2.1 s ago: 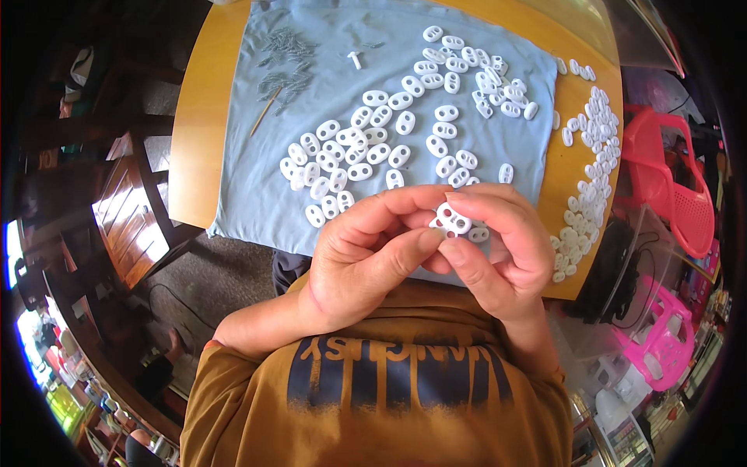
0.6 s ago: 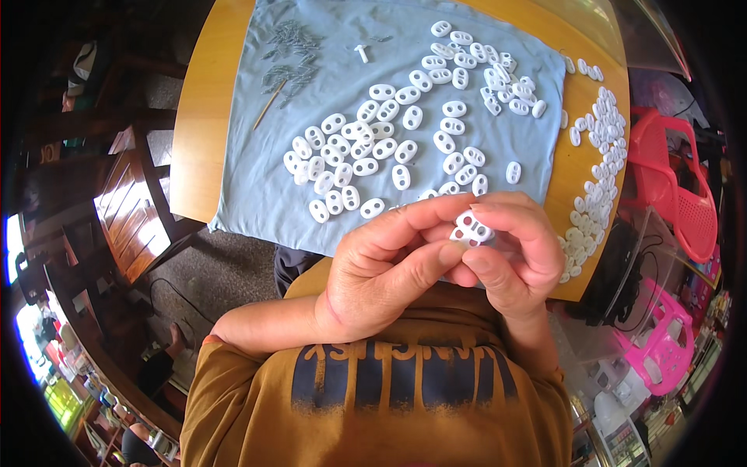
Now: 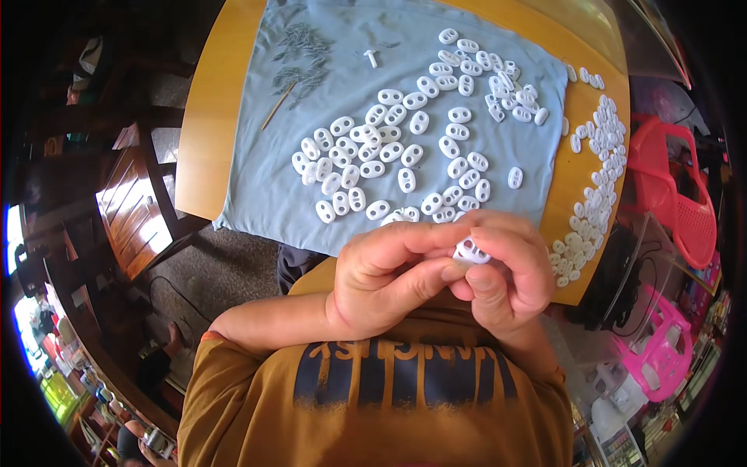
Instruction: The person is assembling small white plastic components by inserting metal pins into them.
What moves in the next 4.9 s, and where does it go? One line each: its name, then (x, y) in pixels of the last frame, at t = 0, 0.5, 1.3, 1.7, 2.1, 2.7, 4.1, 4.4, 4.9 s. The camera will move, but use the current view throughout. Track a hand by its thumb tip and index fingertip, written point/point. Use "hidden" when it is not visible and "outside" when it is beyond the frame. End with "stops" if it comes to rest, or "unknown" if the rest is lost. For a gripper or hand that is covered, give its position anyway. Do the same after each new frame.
white two-hole cord lock: (472, 251) (458, 235) hidden hidden hidden hidden hidden hidden hidden
small white plastic insert: hidden hidden hidden hidden hidden (428, 242) (338, 199) (338, 197) (316, 176)
left hand: (446, 275)/(465, 226) (439, 259)/(452, 215) (325, 4)/outside (471, 133)/(498, 114) (474, 126)/(491, 114) (417, 259)/(439, 233) (336, 207)/(324, 187) (334, 208)/(324, 188) (306, 194)/(319, 156)
right hand: (464, 269)/(474, 227) (464, 255)/(464, 218) (471, 245)/(478, 219) (454, 265)/(454, 239) (462, 260)/(458, 237) (442, 250)/(436, 233) (330, 93)/(320, 85) (332, 92)/(329, 85) (344, 163)/(341, 148)

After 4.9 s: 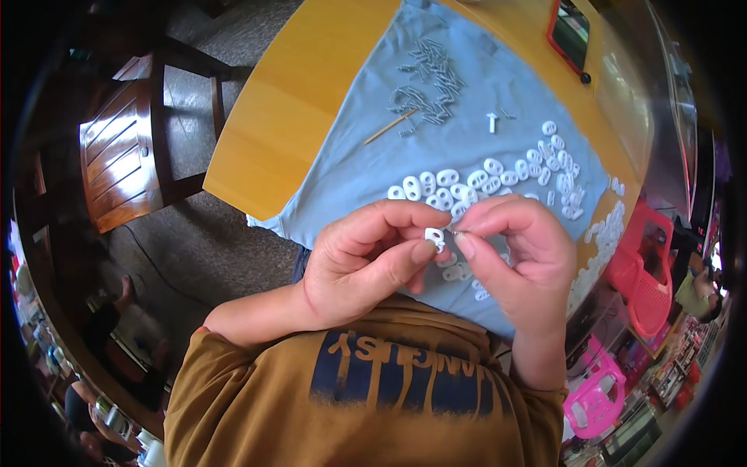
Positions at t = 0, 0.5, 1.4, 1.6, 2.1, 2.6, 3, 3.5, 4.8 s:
small white plastic insert: (434, 238) (453, 262) (465, 264) (467, 255) (469, 250) (472, 262) (464, 253) (463, 253) (478, 265)
small metal spring pin: (453, 232) (467, 270) (473, 268) (474, 259) (482, 257) (478, 258) (475, 259) (476, 259) (492, 268)
white oval two-hole housing: (491, 184) (491, 184) (491, 184) (491, 184) (491, 184) (491, 184) (491, 184) (500, 191) (510, 271)
left hand: (420, 251)/(440, 218) (439, 276)/(460, 244) (449, 275)/(472, 253) (457, 268)/(477, 243) (459, 261)/(476, 234) (461, 272)/(479, 250) (454, 262)/(471, 237) (452, 265)/(468, 236) (470, 276)/(488, 249)
right hand: (465, 236)/(474, 228) (473, 272)/(485, 264) (478, 270)/(490, 269) (480, 262)/(491, 258) (481, 272)/(491, 251) (480, 272)/(486, 268) (519, 211)/(523, 195) (507, 202)/(511, 194) (511, 274)/(523, 263)

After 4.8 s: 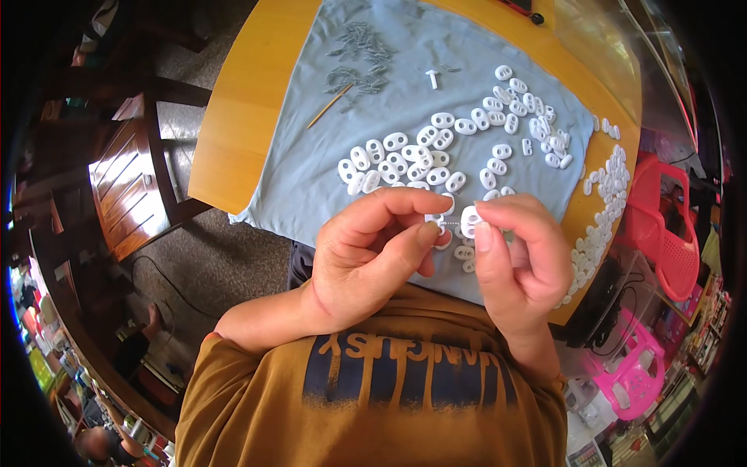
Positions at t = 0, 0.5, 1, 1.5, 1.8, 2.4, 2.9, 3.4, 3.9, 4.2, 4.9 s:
small white plastic insert: (434, 222) (453, 225) (461, 228) (460, 230) (455, 235) (458, 241) (458, 249) (457, 253) (457, 247) (456, 234) hidden
white oval two-hole housing: (470, 222) (474, 224) (475, 221) (472, 224) (467, 228) (468, 231) (465, 239) (461, 246) (462, 242) (460, 227) hidden
left hand: (427, 235)/(442, 202) (439, 236)/(456, 204) (435, 246)/(459, 198) (439, 255)/(462, 194) (447, 257)/(464, 201) (441, 258)/(461, 198) (441, 263)/(462, 213) (442, 264)/(456, 224) (444, 257)/(457, 228) (438, 241)/(454, 207) (358, 125)/(360, 86)
right hand: (478, 227)/(481, 207) (483, 225)/(484, 206) (483, 232)/(483, 199) (465, 243)/(474, 194) (466, 248)/(471, 199) (457, 256)/(466, 198) (456, 262)/(461, 205) (459, 261)/(458, 217) (465, 255)/(464, 218) (456, 249)/(467, 202) (467, 274)/(465, 262)

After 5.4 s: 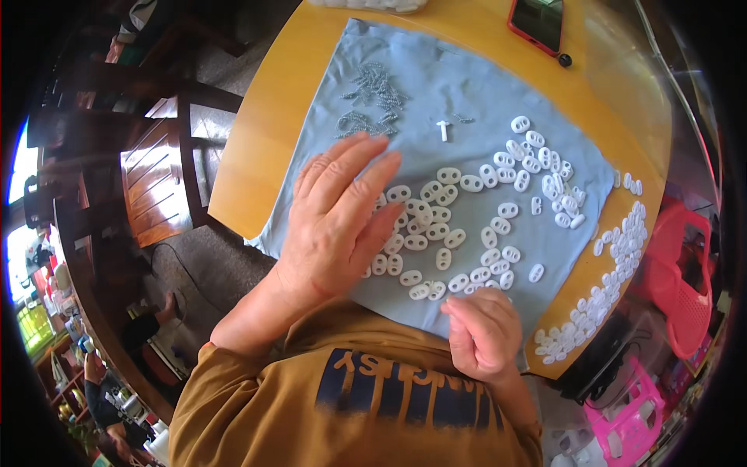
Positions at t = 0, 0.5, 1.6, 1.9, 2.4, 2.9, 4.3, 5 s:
wooden toothpick: (336, 154) (336, 154) (356, 152) (347, 150) hidden hidden (351, 152) (351, 152)
small white plastic insert: hidden hidden hidden hidden hidden hidden (458, 308) (443, 286)
left hand: (390, 211)/(394, 163) (372, 228)/(379, 201) (339, 162)/(346, 151) (341, 175)/(352, 158) (356, 166)/(360, 156) (357, 164)/(358, 161) (398, 300)/(417, 301) (398, 279)/(423, 269)
right hand: (456, 309)/(452, 297) (457, 307)/(454, 294) (459, 305)/(456, 288) (459, 304)/(455, 291) (457, 304)/(456, 290) (458, 300)/(457, 288) (468, 320)/(468, 310) (454, 315)/(455, 317)

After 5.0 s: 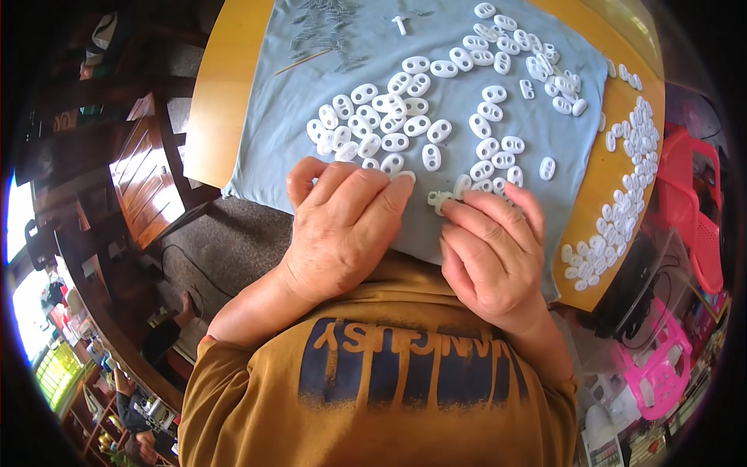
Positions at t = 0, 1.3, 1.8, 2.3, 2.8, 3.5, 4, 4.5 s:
small white plastic insert: (440, 200) (470, 230) (462, 332) (468, 343) (464, 343) (465, 330) (463, 319) (452, 306)
small metal spring pin: hidden hidden (476, 331) (492, 342) (479, 343) (478, 332) (475, 316) hidden
left hand: (387, 203)/(411, 180) (444, 234)/(452, 222) (445, 342)/(458, 330) (455, 351)/(467, 333) (454, 355)/(452, 335) (456, 339)/(453, 332) (454, 330)/(457, 322) (451, 316)/(450, 305)
right hand: (460, 234)/(461, 235) (480, 250)/(489, 252) (478, 337)/(476, 328) (503, 348)/(497, 335) (497, 347)/(484, 332) (492, 336)/(481, 322) (484, 320)/(474, 309) (470, 309)/(458, 302)

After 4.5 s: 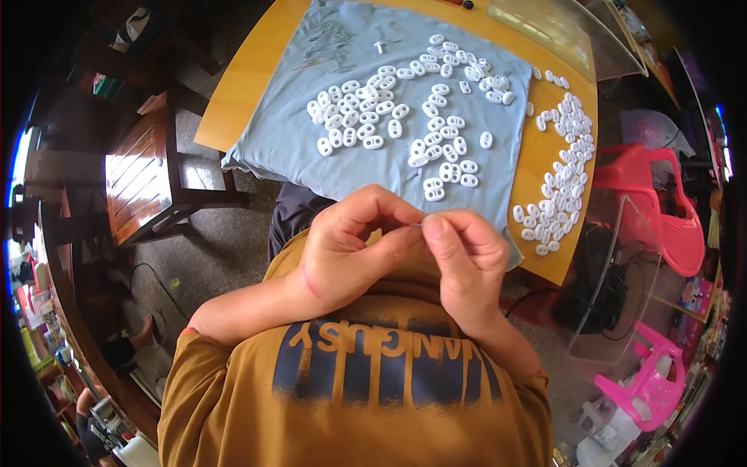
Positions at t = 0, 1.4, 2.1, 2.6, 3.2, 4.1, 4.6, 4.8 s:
small white plastic insert: (417, 225) (407, 210) (437, 227) (431, 224) (438, 231) (435, 231) (436, 229) (440, 234)
white oval two-hole housing: (469, 180) (467, 175) (466, 207) (466, 219) (465, 221) (461, 225) (450, 227) (450, 227)
left hand: (416, 235)/(415, 222) (403, 215)/(401, 199) (425, 234)/(432, 209) (418, 230)/(425, 207) (432, 236)/(441, 214) (433, 235)/(440, 219) (431, 236)/(438, 212) (427, 242)/(443, 208)
right hand: (432, 223)/(422, 225) (471, 185)/(478, 172) (486, 212)/(468, 187) (484, 217)/(456, 201) (484, 211)/(467, 197) (474, 216)/(465, 202) (457, 225)/(457, 212) (457, 228)/(458, 215)

